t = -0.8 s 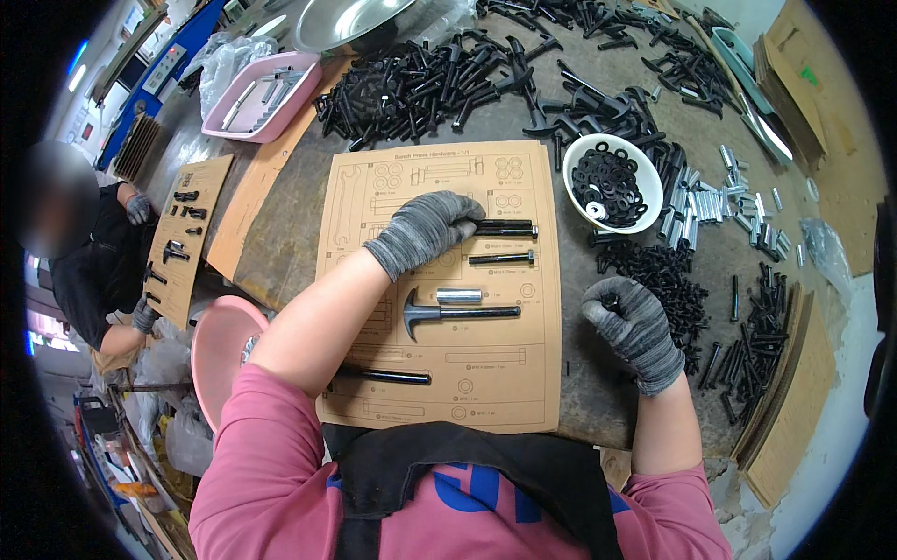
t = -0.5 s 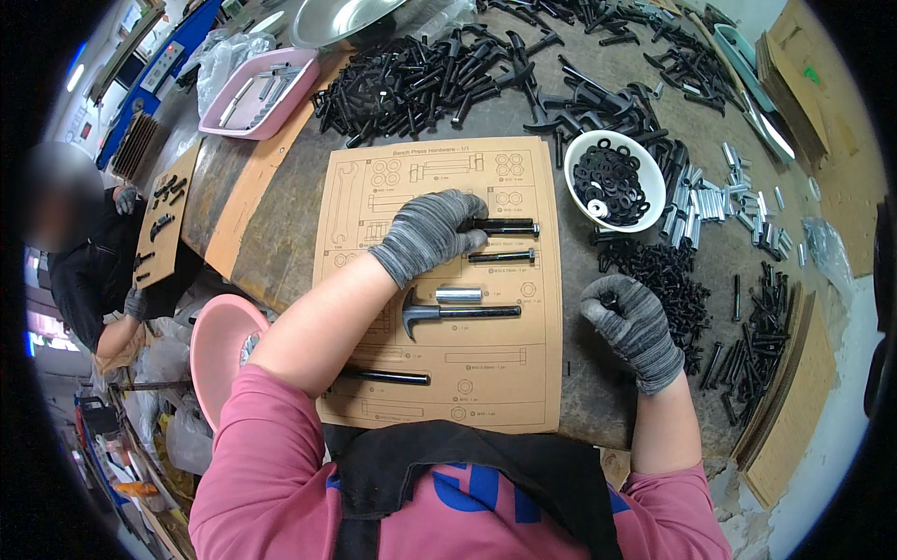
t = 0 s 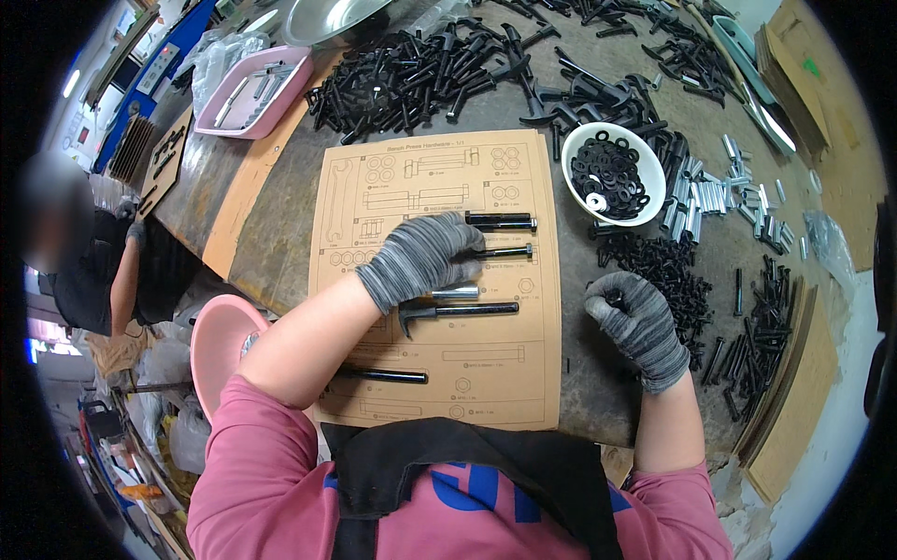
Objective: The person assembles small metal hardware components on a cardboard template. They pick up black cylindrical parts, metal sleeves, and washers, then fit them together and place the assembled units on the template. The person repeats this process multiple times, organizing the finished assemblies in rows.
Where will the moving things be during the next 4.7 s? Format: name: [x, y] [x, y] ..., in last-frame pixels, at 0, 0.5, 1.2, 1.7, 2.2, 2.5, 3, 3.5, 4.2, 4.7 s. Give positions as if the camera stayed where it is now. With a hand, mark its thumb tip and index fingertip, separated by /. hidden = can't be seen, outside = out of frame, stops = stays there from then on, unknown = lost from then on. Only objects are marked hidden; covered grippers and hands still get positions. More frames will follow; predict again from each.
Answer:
black hex bolt: [615, 298] [613, 302] [374, 407] [386, 409] stops
first bunch of small black screws: hidden hidden hidden hidden hidden hidden hidden [632, 331] [511, 240] [433, 220]
left hand: [476, 264]/[480, 245] [469, 257]/[474, 235] [412, 237]/[410, 201] [414, 234]/[412, 200] [414, 234]/[411, 200] [413, 235]/[410, 200] [421, 224]/[420, 190] [615, 338]/[628, 321] [512, 249]/[513, 236] [400, 206]/[416, 185]
right hand: [594, 307]/[596, 293] [586, 313]/[589, 295] [385, 408]/[398, 392] [418, 407]/[424, 397] [415, 411]/[428, 396] [415, 407]/[426, 394] [627, 388]/[635, 373] [627, 368]/[638, 359] [643, 381]/[646, 377] [484, 270]/[485, 255]

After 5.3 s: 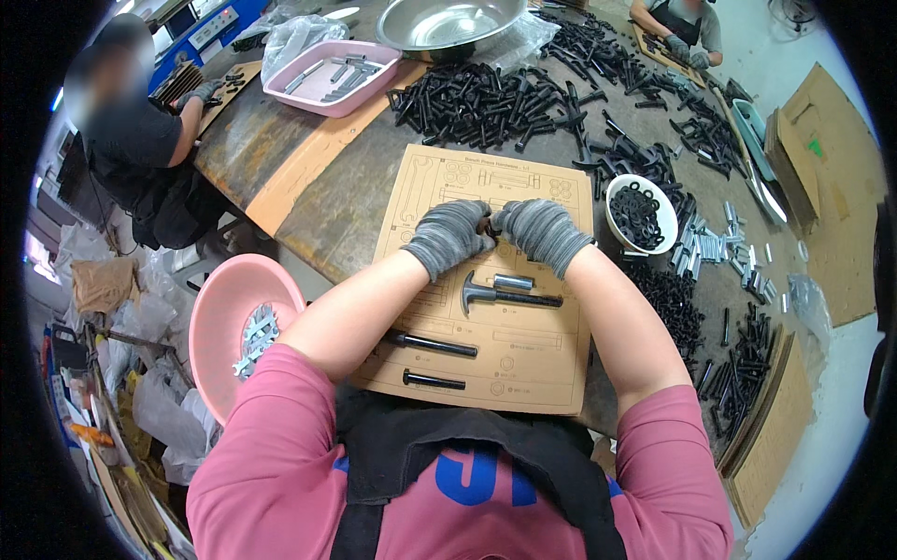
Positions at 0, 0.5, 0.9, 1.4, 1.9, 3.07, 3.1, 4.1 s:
first bunch of small black screws: [486, 225] [491, 223] [493, 223] [498, 225] [505, 228] [505, 228] [505, 228] hidden
second bunch of small black screws: hidden hidden hidden hidden [653, 316] [524, 219] [495, 208] [428, 203]
left hand: [487, 242]/[483, 216] [490, 233]/[487, 221] [492, 233]/[495, 214] [510, 232]/[510, 207] [631, 322]/[651, 313] [520, 223]/[532, 215] [498, 217]/[510, 210] [426, 200]/[427, 194]
right hand: [513, 232]/[504, 223] [518, 221]/[511, 212] [520, 211]/[521, 204] [674, 318]/[679, 307] [656, 334]/[670, 323] [655, 323]/[655, 311] [651, 318]/[651, 306] [437, 215]/[445, 212]

